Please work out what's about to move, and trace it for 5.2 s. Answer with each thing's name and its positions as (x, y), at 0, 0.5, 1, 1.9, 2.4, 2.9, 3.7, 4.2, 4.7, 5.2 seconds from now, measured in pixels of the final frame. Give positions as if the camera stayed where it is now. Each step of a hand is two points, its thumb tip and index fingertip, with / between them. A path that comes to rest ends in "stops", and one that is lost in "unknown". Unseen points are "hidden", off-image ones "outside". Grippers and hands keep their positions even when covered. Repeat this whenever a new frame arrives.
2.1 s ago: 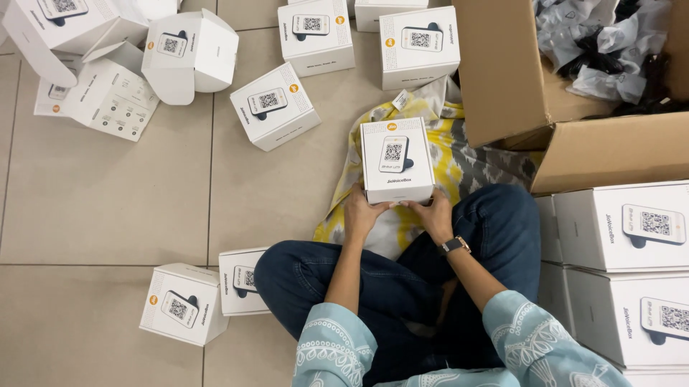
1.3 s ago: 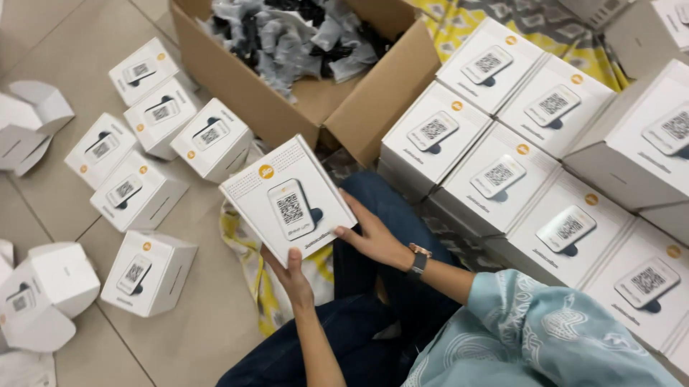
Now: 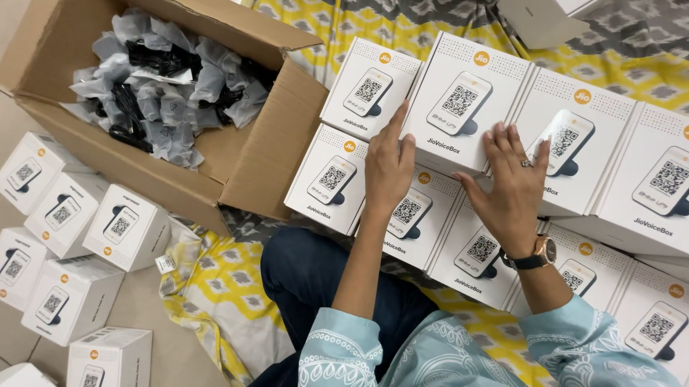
white JioVoiceBox box: (465, 102) (451, 126) hidden hidden hidden hidden hidden hidden hidden hidden
white JioVoiceBox box: outside outside outside outside outside (188, 350) (192, 372) (195, 354) (198, 360) outside
left hand: (410, 136)/(404, 102) (385, 163)/(353, 136) outside outside outside (216, 365)/(224, 351) (157, 374)/(143, 366) (195, 372)/(172, 375) (210, 367)/(186, 365) outside/(194, 380)
right hand: (457, 176)/(487, 135) (458, 180)/(480, 147) (229, 386)/(216, 376) outside outside (223, 338)/(240, 331) (224, 315)/(225, 315) (240, 320)/(250, 317) (268, 326)/(272, 331) outside/(231, 378)

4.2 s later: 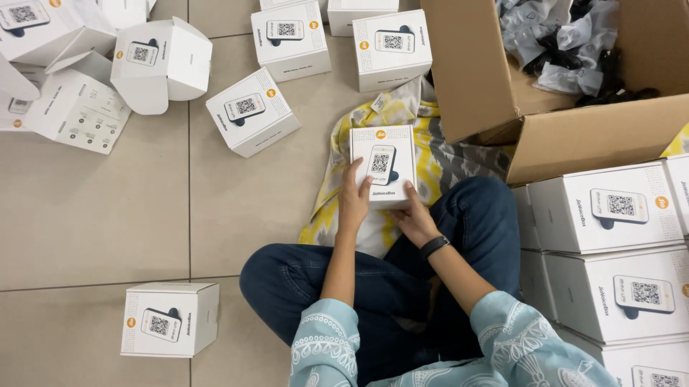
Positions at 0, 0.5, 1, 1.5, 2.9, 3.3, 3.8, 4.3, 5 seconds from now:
white JioVoiceBox box: (383, 166) (386, 172) (391, 156) (391, 165) (382, 166) (378, 168) (380, 164) (371, 173) (371, 173)
left hand: (372, 175)/(357, 157) (385, 186)/(368, 163) (379, 195)/(388, 181) (389, 176)/(392, 169) (384, 178)/(393, 142) (383, 183)/(387, 179) (403, 175)/(395, 161) (557, 131)/(524, 115) (557, 131)/(526, 128)
right hand: (410, 184)/(397, 189) (422, 213)/(414, 218) (391, 232)/(391, 210) (387, 213)/(394, 190) (375, 215)/(385, 199) (378, 213)/(389, 213) (377, 209)/(388, 201) (477, 202)/(469, 194) (562, 55)/(567, 40)

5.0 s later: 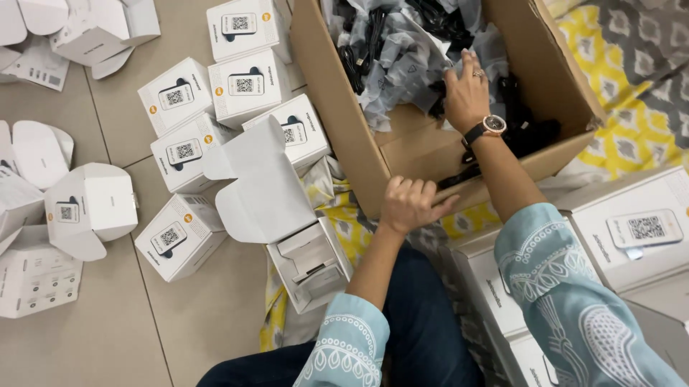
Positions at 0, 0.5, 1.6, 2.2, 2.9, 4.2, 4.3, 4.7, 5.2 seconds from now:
coiled black cable: hidden (448, 82) (354, 306) (296, 289) (301, 273) (301, 273) (301, 273) hidden hidden
adapter in translucent plastic wrap: hidden hidden (314, 325) (261, 323) (282, 323) (256, 314) (269, 296) (303, 270) (296, 271)
left hand: (455, 196)/(424, 200) (456, 195)/(425, 201) (311, 326)/(320, 304) (248, 325)/(249, 313) (261, 327)/(268, 323) (266, 324)/(239, 307) (278, 304)/(252, 285) (307, 276)/(294, 254) (294, 275)/(274, 262)
right hand: (453, 91)/(451, 77) (453, 89)/(457, 80) (346, 325)/(345, 321) (286, 315)/(273, 293) (289, 336)/(296, 318) (312, 303)/(308, 271) stops

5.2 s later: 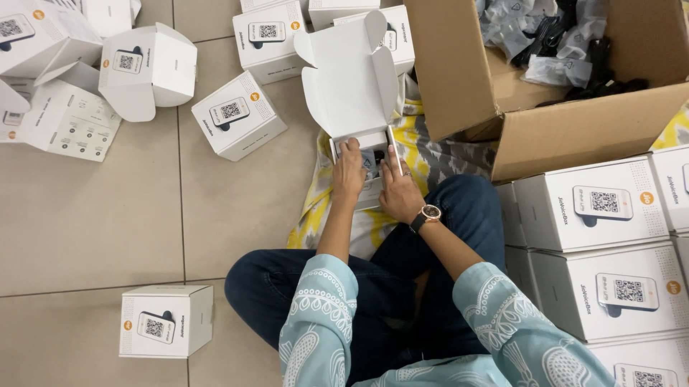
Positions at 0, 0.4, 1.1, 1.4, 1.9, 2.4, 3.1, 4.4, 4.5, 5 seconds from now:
left hand: (364, 168)/(354, 147) (368, 175)/(356, 155) (353, 150)/(354, 152) (360, 157)/(360, 143) (371, 175)/(358, 148) (345, 148)/(325, 123) (355, 189)/(352, 178) (353, 185)/(339, 186) (353, 187)/(341, 180) (365, 200)/(338, 182)
right hand: (382, 193)/(384, 161) (381, 192)/(384, 157) (371, 187)/(389, 150) (381, 190)/(388, 156) (381, 192)/(388, 155) (378, 191)/(388, 155) (401, 182)/(400, 178) (368, 187)/(395, 156) (369, 189)/(399, 168) (369, 188)/(388, 179)

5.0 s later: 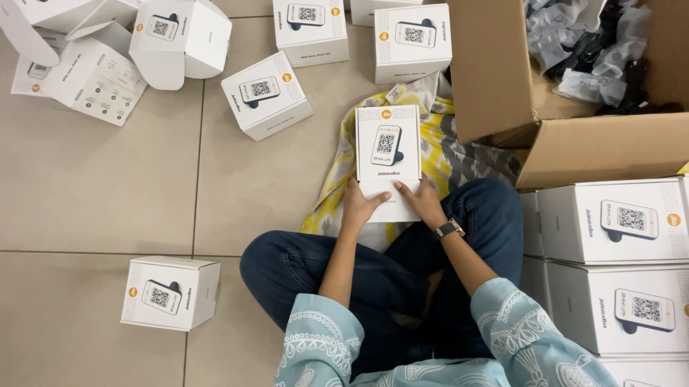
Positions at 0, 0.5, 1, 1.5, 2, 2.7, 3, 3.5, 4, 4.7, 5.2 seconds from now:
white JioVoiceBox box: (389, 157) (390, 158) (390, 156) (391, 155) (511, 113) outside outside outside hidden hidden hidden
white JioVoiceBox box: (170, 293) (170, 293) (170, 293) (170, 293) (170, 293) (170, 293) (170, 293) (170, 293) (170, 293) (220, 219) (254, 127)
left hand: (391, 195)/(364, 174) (392, 201)/(359, 170) (387, 200)/(367, 173) (371, 172)/(363, 178) (456, 148)/(444, 122) outside outside (591, 168)/(582, 155) (326, 171)/(313, 158) (232, 236)/(231, 235) (252, 173)/(227, 165)
right hand: (397, 184)/(415, 177) (393, 190)/(407, 172) (399, 197)/(415, 181) (393, 202)/(415, 170) (531, 197)/(562, 160) outside outside outside (393, 198)/(395, 176) (251, 216)/(260, 200) (313, 163)/(305, 155)

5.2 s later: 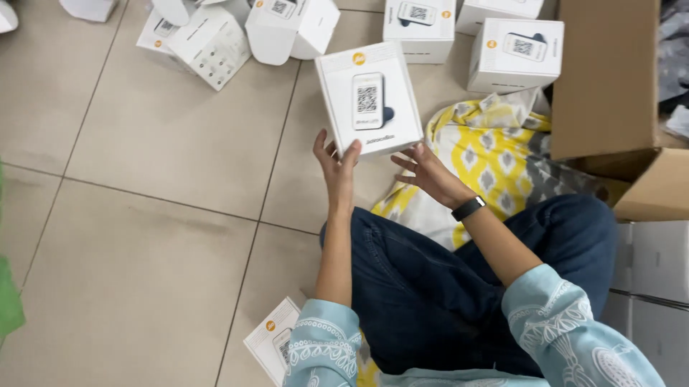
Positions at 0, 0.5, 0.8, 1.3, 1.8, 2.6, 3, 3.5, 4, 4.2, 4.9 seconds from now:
white JioVoiceBox box: (369, 100) (464, 161) (464, 164) (464, 167) (485, 164) (478, 168) (464, 171) (461, 170) (458, 170) (460, 169) (461, 165)
left hand: (356, 145)/(323, 135) (444, 175)/(426, 169) (441, 176)/(430, 184) (440, 173)/(420, 185) (445, 194)/(455, 201) (486, 112)/(476, 93) (468, 186)/(469, 148) (449, 185)/(470, 139) (451, 168)/(466, 138) (451, 184)/(472, 143) (466, 187)/(469, 185)
right hand: (420, 145)/(403, 138) (482, 180)/(466, 183) (482, 184)/(460, 198) (475, 189)/(455, 208) (482, 242)/(477, 224) (458, 215)/(465, 189) (454, 215)/(463, 202) (445, 221)/(460, 200) (443, 224)/(456, 199) (443, 223)/(456, 198) (445, 220)/(455, 209)

